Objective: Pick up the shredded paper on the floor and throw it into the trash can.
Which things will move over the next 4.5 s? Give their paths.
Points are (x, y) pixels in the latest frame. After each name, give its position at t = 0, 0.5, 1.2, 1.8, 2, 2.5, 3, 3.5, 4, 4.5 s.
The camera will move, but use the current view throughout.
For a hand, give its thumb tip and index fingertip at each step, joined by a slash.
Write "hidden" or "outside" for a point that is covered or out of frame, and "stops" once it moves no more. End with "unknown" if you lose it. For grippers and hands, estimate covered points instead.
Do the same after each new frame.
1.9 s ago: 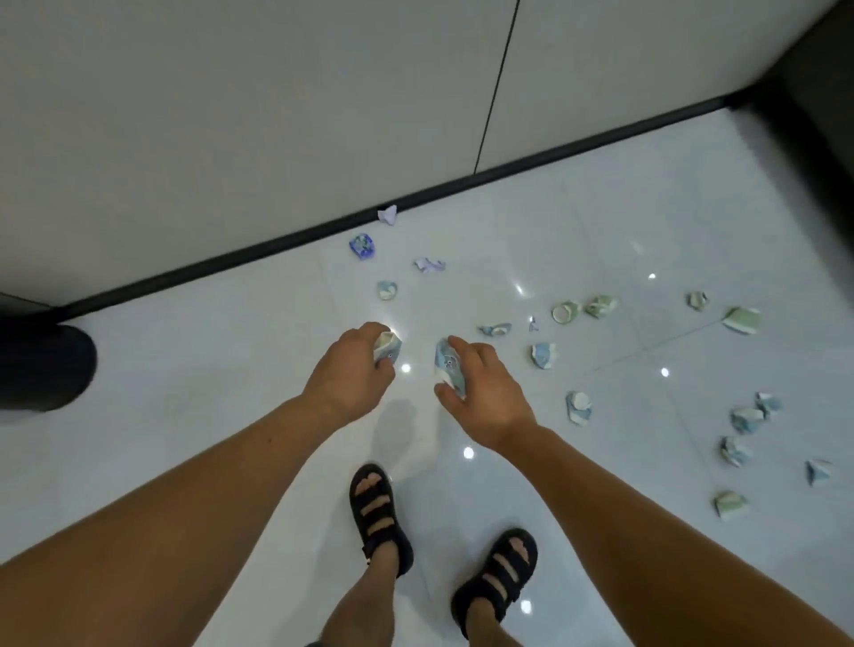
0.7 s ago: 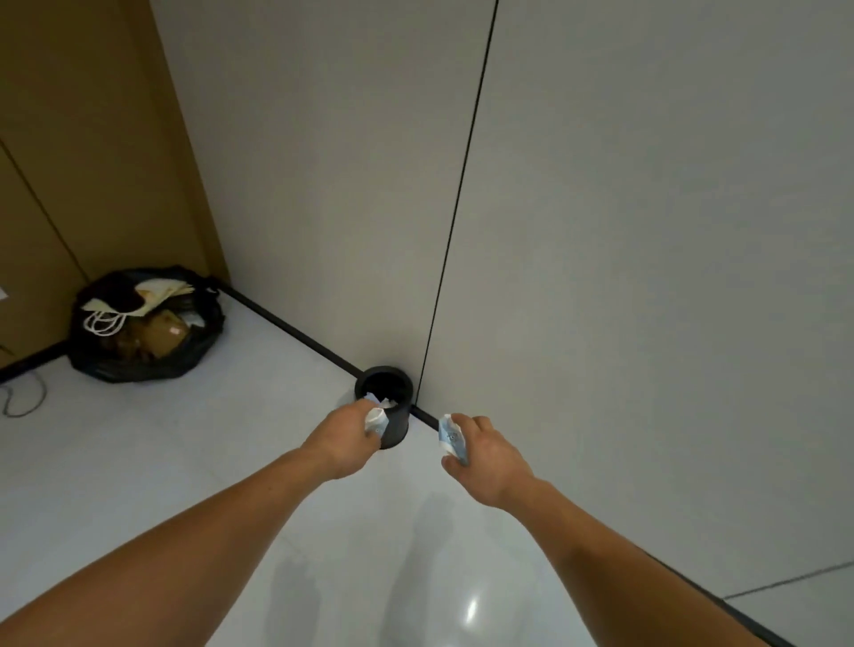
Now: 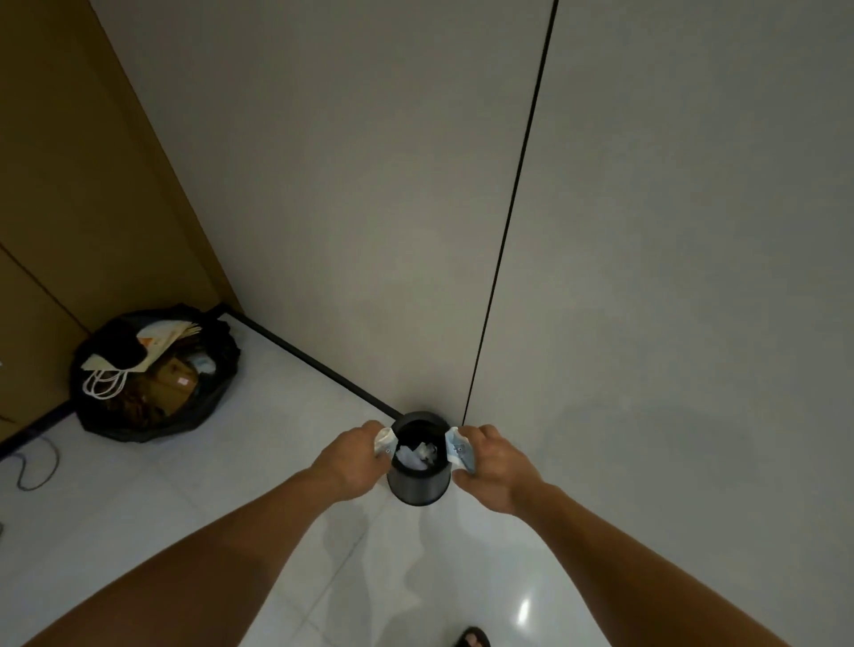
crushed pale green paper cup: (386, 442) (385, 380) (417, 430) hidden hidden hidden hidden hidden hidden hidden
crushed blue paper cup: (460, 450) (426, 393) (428, 438) hidden hidden hidden hidden hidden hidden hidden
left hand: (388, 450)/(382, 437) (385, 384)/(387, 374) (415, 435)/(420, 418) (452, 395)/(463, 379) (486, 396)/(503, 377) (607, 530)/(645, 494) outside outside outside outside
right hand: (453, 469)/(458, 426) (415, 402)/(431, 380) (420, 442)/(440, 430) (462, 418)/(491, 409) (495, 411)/(533, 404) (602, 630)/outside outside outside outside outside

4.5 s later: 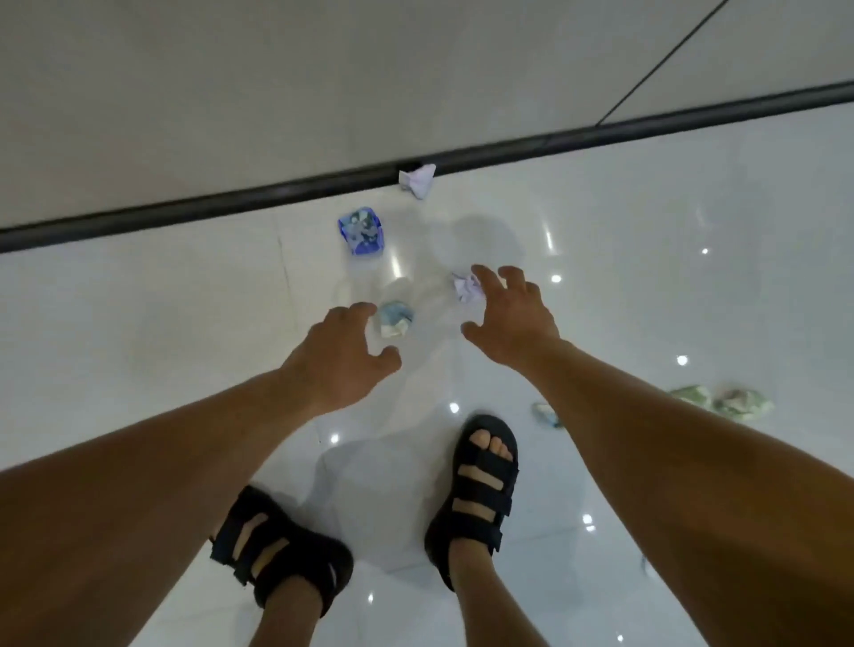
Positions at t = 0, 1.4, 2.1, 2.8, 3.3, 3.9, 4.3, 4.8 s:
crumpled printed paper strip: (467, 285) (269, 378) hidden hidden hidden hidden outside outside
small crushed blue paper cup: (394, 319) (382, 338) hidden hidden hidden hidden outside hidden
left hand: (400, 346)/(372, 300) (283, 381)/(276, 365) unknown
right hand: (466, 323)/(477, 264) (377, 352)/(382, 323) unknown

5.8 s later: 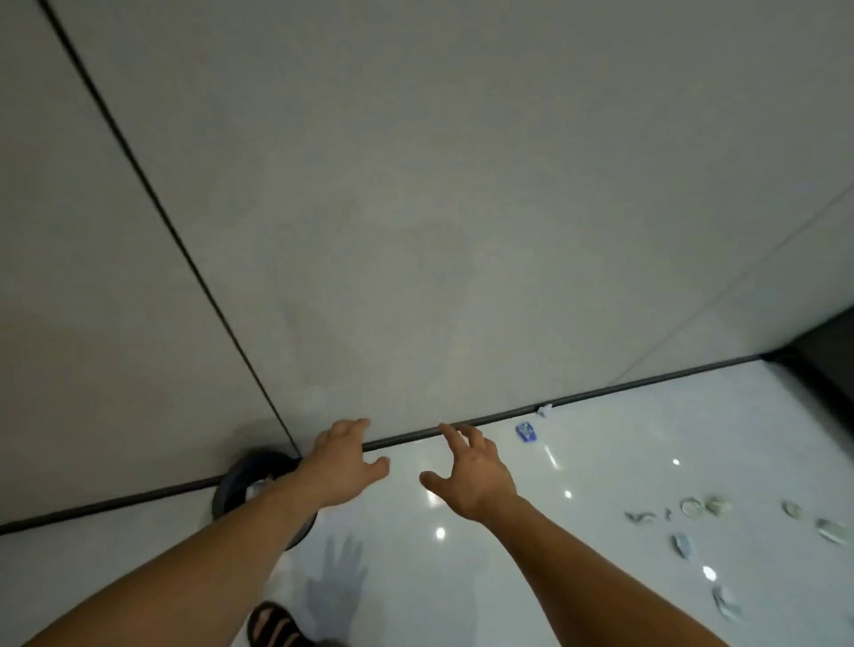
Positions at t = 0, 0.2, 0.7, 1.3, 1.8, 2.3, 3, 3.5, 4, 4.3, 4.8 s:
crumpled white paper: (544, 410) (544, 410) (544, 410) (544, 410) (544, 410) (544, 410) (546, 418) (520, 454) (510, 482) (506, 475) (494, 511)
blue floral tissue wrapper: (526, 432) (526, 432) (526, 432) (526, 432) (526, 432) (526, 432) (526, 432) (526, 432) (533, 469) (529, 479) (514, 482)
left hand: (391, 456)/(365, 415) (521, 463)/(492, 412) (642, 432)/(611, 388) (653, 374)/(620, 354) (608, 420)/(580, 411) (548, 459)/(528, 451) (537, 438)/(520, 433) (527, 452)/(521, 447) (516, 482)/(509, 474) (513, 475)/(504, 465) (501, 508)/(482, 493)
right hand: (422, 469)/(444, 418) (541, 484)/(563, 433) (665, 455)/(683, 419) (692, 402)/(696, 382) (624, 414)/(621, 401) (555, 432)/(563, 420) (541, 419)/(546, 418) (534, 455)/(531, 435) (535, 464)/(530, 460) (535, 476)/(529, 472) (526, 475)/(505, 475)

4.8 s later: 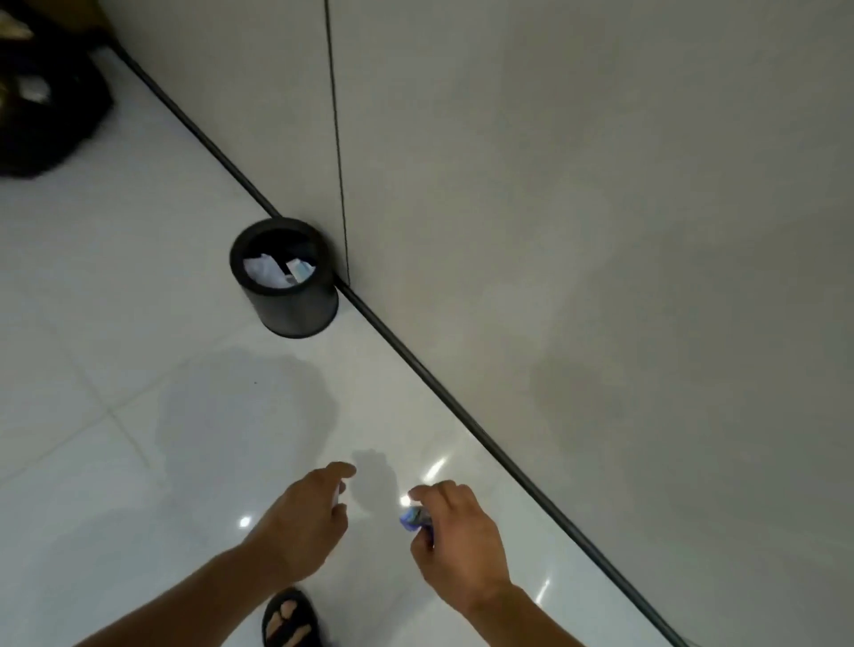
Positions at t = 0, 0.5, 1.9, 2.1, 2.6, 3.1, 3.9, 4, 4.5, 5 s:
crumpled white paper: (336, 495) (57, 306) (271, 214) hidden hidden hidden hidden hidden hidden hidden
blue floral tissue wrapper: (415, 518) (259, 348) (311, 273) (304, 270) (304, 270) (304, 270) hidden hidden hidden hidden
left hand: (342, 503)/(355, 465) (82, 326)/(102, 278) (271, 224)/(275, 205) (274, 245)/(277, 211) (227, 155)/(239, 137) (161, 72)/(209, 45) (118, 140)/(296, 127) (51, 207)/(257, 199) unknown
right hand: (422, 528)/(406, 491) (218, 344)/(205, 307) (272, 235)/(287, 221) (261, 239)/(293, 224) (243, 180)/(283, 165) (191, 92)/(275, 91) (35, 224)/(209, 328) outside/(112, 455) unknown

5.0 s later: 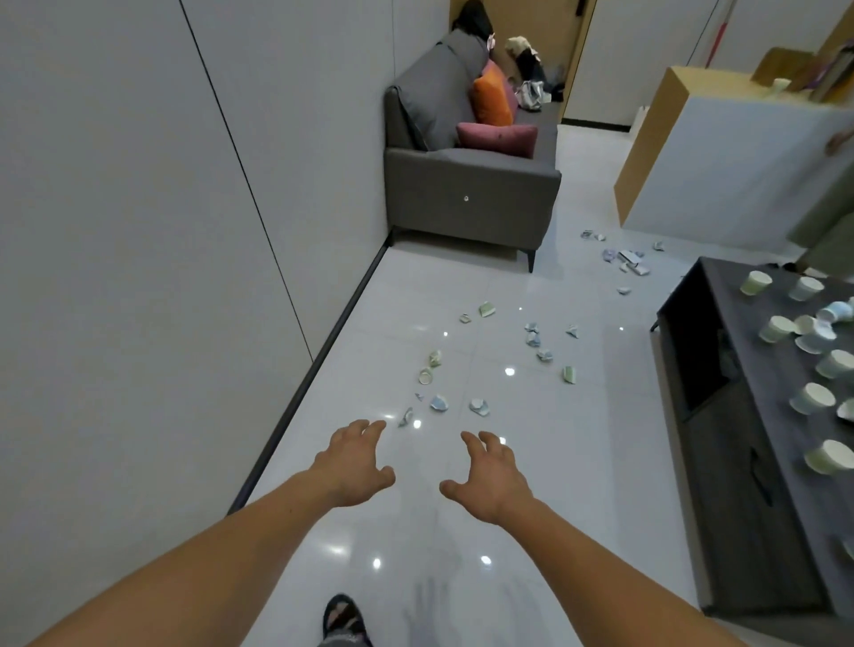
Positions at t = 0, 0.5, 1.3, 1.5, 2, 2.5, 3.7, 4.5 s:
crushed blue paper cup: (438, 403) (438, 403) (438, 403) (438, 403) (438, 408) (414, 403) hidden hidden
small printed paper scrap: (419, 396) (419, 396) (419, 396) (419, 396) (419, 396) (419, 396) (403, 413) (388, 444)
left hand: (392, 466)/(380, 416) (410, 331)/(400, 307) (418, 338)/(403, 335) (417, 376)/(404, 373) (420, 412)/(411, 411) (416, 400)/(416, 395) (409, 412)/(405, 409) (386, 442)/(386, 437)
right hand: (442, 481)/(466, 429) (454, 358)/(474, 328) (453, 348)/(452, 333) (442, 383)/(439, 366) (444, 413)/(436, 400) (424, 415)/(408, 394) (401, 408)/(400, 407) (406, 423)/(403, 424)

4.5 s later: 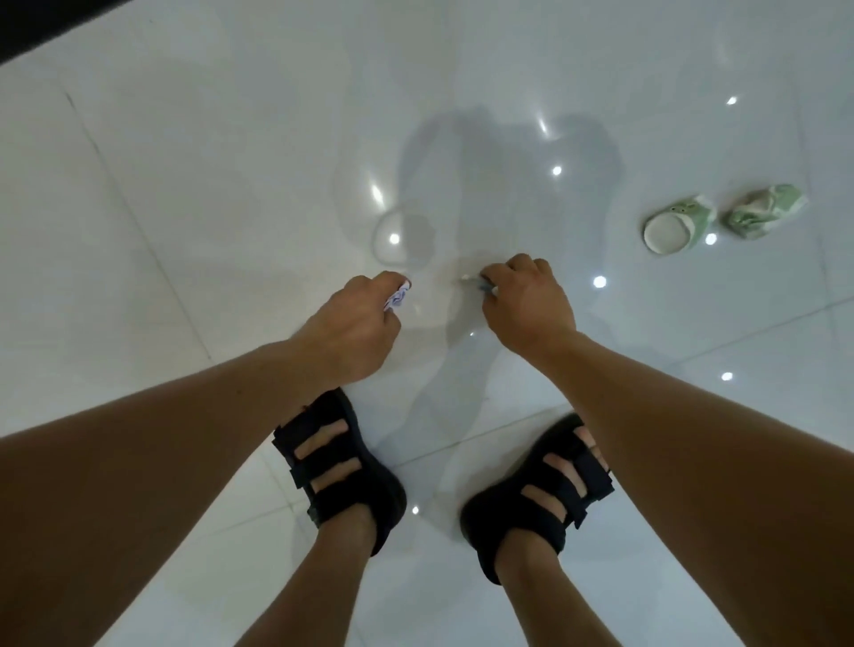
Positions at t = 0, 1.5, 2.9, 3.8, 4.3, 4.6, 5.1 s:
small printed paper scrap: (398, 295) hidden hidden hidden outside outside hidden
flattened blue paper cup: (482, 283) hidden hidden hidden outside outside hidden

